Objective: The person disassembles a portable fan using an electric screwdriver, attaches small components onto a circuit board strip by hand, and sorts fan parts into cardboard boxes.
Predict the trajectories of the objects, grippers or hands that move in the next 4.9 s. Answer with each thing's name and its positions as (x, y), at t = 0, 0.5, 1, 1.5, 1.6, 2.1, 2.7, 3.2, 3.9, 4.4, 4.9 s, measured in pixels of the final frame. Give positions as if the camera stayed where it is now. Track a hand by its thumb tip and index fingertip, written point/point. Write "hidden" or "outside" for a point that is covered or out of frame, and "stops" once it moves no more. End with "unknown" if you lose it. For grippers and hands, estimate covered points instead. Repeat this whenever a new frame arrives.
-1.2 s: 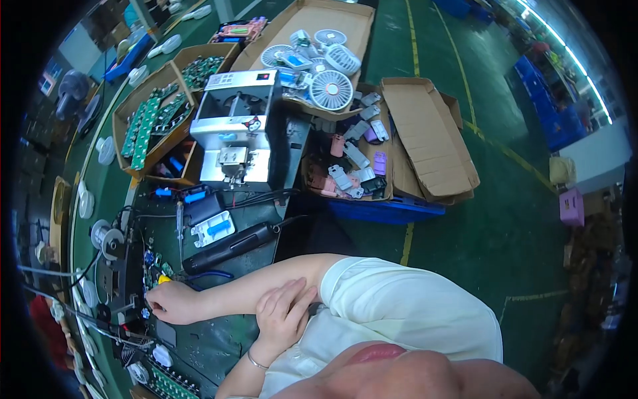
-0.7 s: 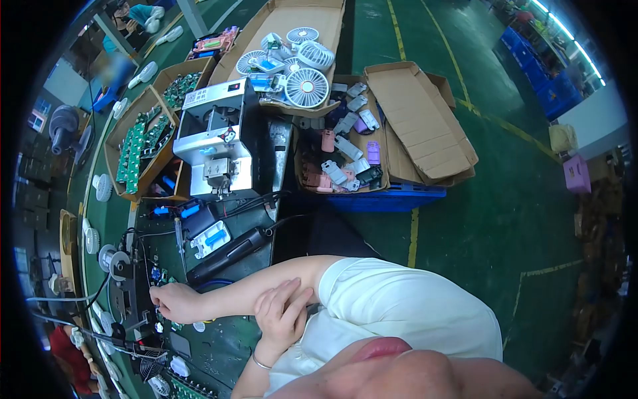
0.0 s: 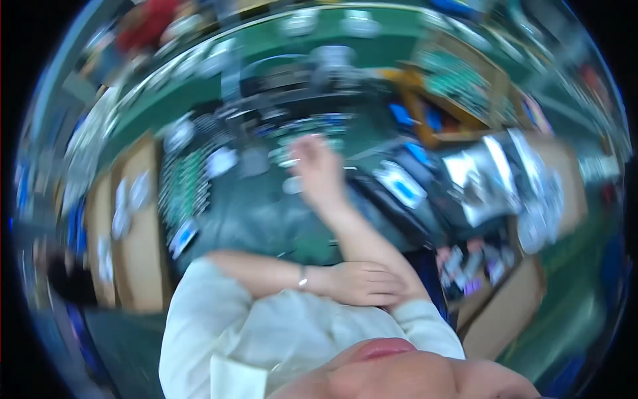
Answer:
white fan head with wired circuit board: (140, 190) (140, 190) (140, 190) (143, 214) (143, 219) (133, 236) stops
small white fan handle shell with blue battery: hidden (100, 277) (100, 277) (100, 277) (100, 277) (100, 277) (100, 277) (100, 277) (102, 271) (103, 267) (102, 257)
left hand: (380, 299)/(398, 297) (318, 310)/(333, 307) (116, 224)/(110, 223) (146, 194)/(139, 188) (145, 201)/(139, 198) (116, 220)/(110, 216) (121, 218)/(111, 224) (147, 206)/(147, 206) (92, 259)/(90, 262) (108, 262)/(104, 266) (101, 261)/(100, 263)
right hand: (295, 148)/(294, 150) (319, 129)/(323, 126) (319, 132)/(323, 129) (320, 133)/(317, 133) (319, 133)/(315, 134) (312, 136)/(309, 136) (321, 132)/(324, 127) (321, 133)/(320, 128) (318, 135)/(316, 133) (368, 168)/(368, 163) (269, 224)/(268, 208)

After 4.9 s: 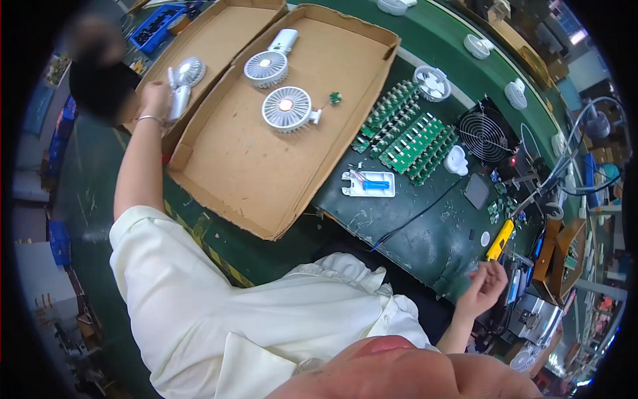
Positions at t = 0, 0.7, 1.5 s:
small white fan handle shell with blue battery: (171, 80) (176, 90) (181, 51)
left hand: (167, 84)/(161, 84) (171, 101)/(167, 99) (206, 58)/(199, 63)
right hand: (483, 270)/(494, 262) (453, 259)/(456, 255) (455, 261)/(457, 257)

